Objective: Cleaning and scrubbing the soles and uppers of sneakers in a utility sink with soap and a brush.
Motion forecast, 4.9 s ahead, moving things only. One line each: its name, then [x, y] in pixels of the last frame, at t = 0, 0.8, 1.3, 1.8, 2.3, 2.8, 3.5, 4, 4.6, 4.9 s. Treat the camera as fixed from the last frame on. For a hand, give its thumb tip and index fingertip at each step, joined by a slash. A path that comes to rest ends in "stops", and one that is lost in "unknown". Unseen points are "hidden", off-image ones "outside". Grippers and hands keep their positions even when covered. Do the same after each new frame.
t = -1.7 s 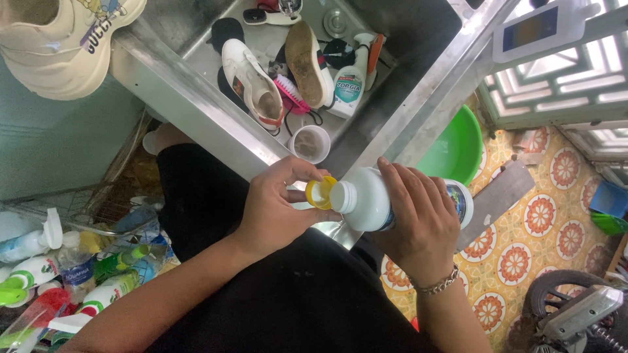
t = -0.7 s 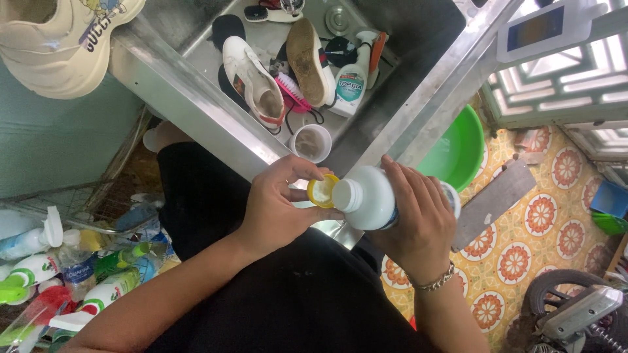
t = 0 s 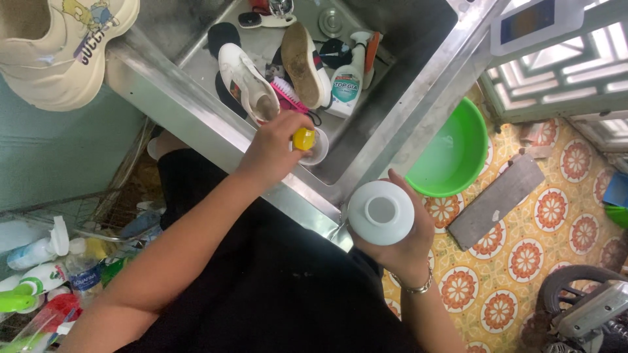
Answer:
white plastic bottle: [383, 218] [371, 203] [364, 196] [361, 211] outside outside stops
yellow bottle cap: [304, 139] [376, 193] [368, 178] [375, 209] outside outside stops
white sneaker with tan sole: [304, 66] [304, 66] [304, 66] [304, 66] [304, 66] [304, 66] [312, 83] [232, 43] [243, 42] [241, 49]
pink scrub brush: [289, 96] [289, 96] [289, 96] [289, 96] [289, 96] [289, 96] [289, 96] [289, 96] [312, 78] [352, 38]
left hand: [311, 151]/[309, 124] [375, 228]/[390, 174] [375, 210]/[367, 165] [247, 70]/[255, 41] [244, 99]/[239, 99] [242, 97]/[238, 99] [296, 124]/[268, 77] [257, 109]/[207, 62] [256, 112]/[199, 68] [255, 112]/[196, 66]
right hand: [350, 228]/[392, 172] [336, 216]/[388, 161] [326, 205]/[381, 155] [345, 243]/[343, 169] [305, 8]/outside [297, 35]/[336, 15] [317, 72]/[306, 75] [301, 84]/[304, 80] [321, 85]/[322, 85] [344, 40]/[356, 29]

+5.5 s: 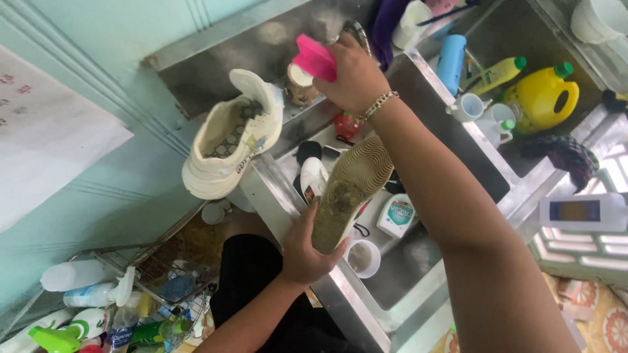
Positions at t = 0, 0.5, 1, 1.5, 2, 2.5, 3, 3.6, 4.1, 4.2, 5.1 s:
white sneaker with tan sole: [347, 192] [349, 194] [347, 198] [384, 237] [399, 293] [402, 294] [399, 295] [395, 297] [401, 300] stops
pink scrub brush: [317, 59] [309, 67] [336, 55] [487, 244] [442, 309] [417, 312] [454, 292] [431, 292] [458, 274] [418, 286] [449, 269]
left hand: [346, 238]/[319, 198] [347, 236]/[321, 194] [345, 242]/[318, 199] [369, 278]/[356, 230] [385, 329]/[384, 279] [385, 328]/[387, 279] [384, 327]/[385, 278] [383, 327]/[387, 281] [384, 332]/[387, 284] [383, 330]/[387, 283] [384, 330]/[379, 292]
right hand: [318, 82]/[326, 50] [310, 85]/[319, 63] [354, 44]/[330, 48] [495, 250]/[489, 221] [426, 319]/[445, 292] [409, 320]/[421, 298] [431, 298]/[444, 295] [422, 294]/[434, 284] [438, 278]/[448, 280] [416, 291]/[425, 280] [433, 279]/[441, 278]

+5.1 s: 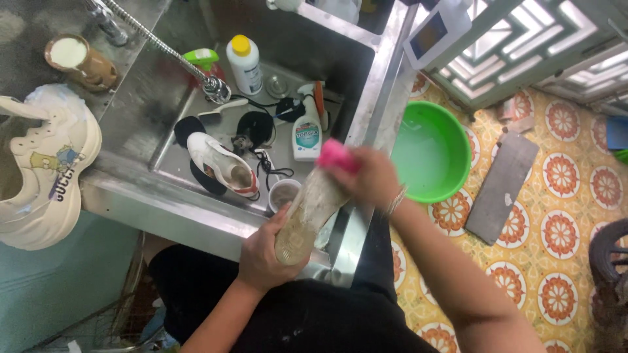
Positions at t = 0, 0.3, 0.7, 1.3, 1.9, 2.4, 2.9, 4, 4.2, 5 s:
pink scrub brush: [338, 157] [343, 161] [316, 207] [319, 204] [354, 173] [355, 194] [356, 189] [333, 188] [353, 160] [295, 236]
right hand: [326, 175]/[337, 170] [328, 182]/[340, 170] [321, 215]/[318, 195] [323, 211]/[322, 196] [342, 184]/[355, 184] [343, 205]/[355, 198] [344, 198]/[355, 192] [325, 194]/[337, 187] [339, 175]/[355, 174] [301, 243]/[299, 218]

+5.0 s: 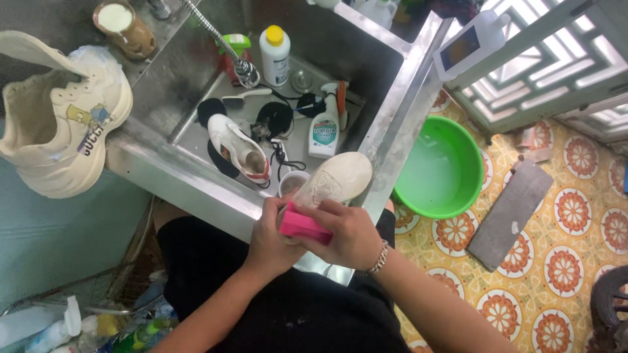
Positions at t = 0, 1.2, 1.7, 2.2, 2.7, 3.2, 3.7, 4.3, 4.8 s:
pink scrub brush: [305, 226] [325, 186] [308, 206] [318, 221] [371, 189] [376, 180] [354, 199] [357, 191] [354, 166]
right hand: [310, 233]/[312, 208] [316, 208]/[318, 190] [308, 224]/[310, 202] [311, 236]/[317, 210] [350, 200]/[364, 198] [360, 191]/[377, 192] [344, 203]/[355, 191] [351, 196]/[358, 185] [342, 184]/[353, 173]

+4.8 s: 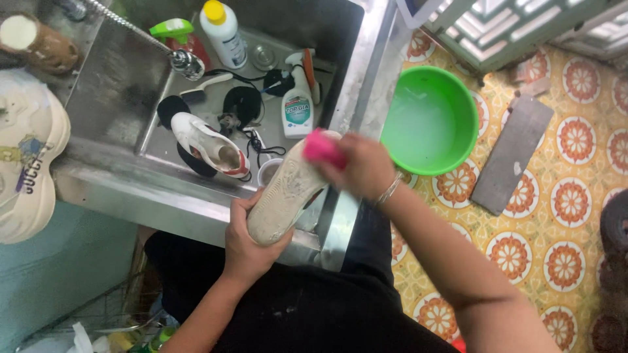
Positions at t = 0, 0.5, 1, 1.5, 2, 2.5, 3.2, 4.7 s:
pink scrub brush: [325, 150] [315, 165] [301, 192] [301, 169] [312, 154] [307, 189] [326, 136] [344, 137]
right hand: [315, 172]/[326, 158] [308, 190]/[314, 171] [304, 200]/[292, 178] [301, 189]/[294, 165] [305, 183]/[314, 166] [307, 201]/[308, 181] [308, 164]/[323, 162] [326, 155]/[336, 152]

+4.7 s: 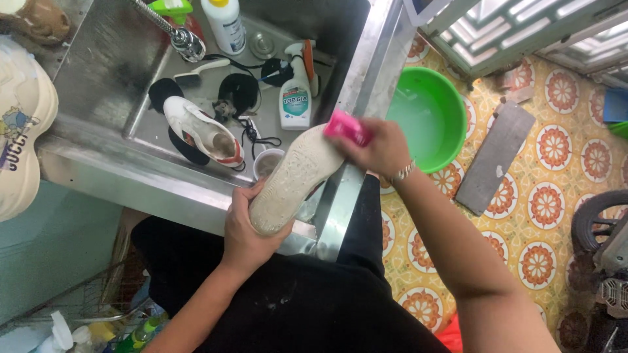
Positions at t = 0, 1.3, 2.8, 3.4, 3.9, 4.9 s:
white sneaker with tan sole: [295, 178] [292, 180] [293, 177] [267, 161] [198, 197] [207, 188]
pink scrub brush: [348, 129] [311, 161] [373, 156] [330, 125] [297, 118] [289, 138]
left hand: [294, 218]/[262, 189] [294, 220]/[259, 187] [292, 220]/[256, 190] [262, 247]/[207, 203] [205, 190]/[181, 151] [212, 180]/[193, 137]
right hand: [329, 147]/[338, 144] [303, 184]/[302, 159] [349, 169]/[365, 147] [299, 153]/[306, 102] [284, 141]/[285, 107] [284, 157]/[295, 132]

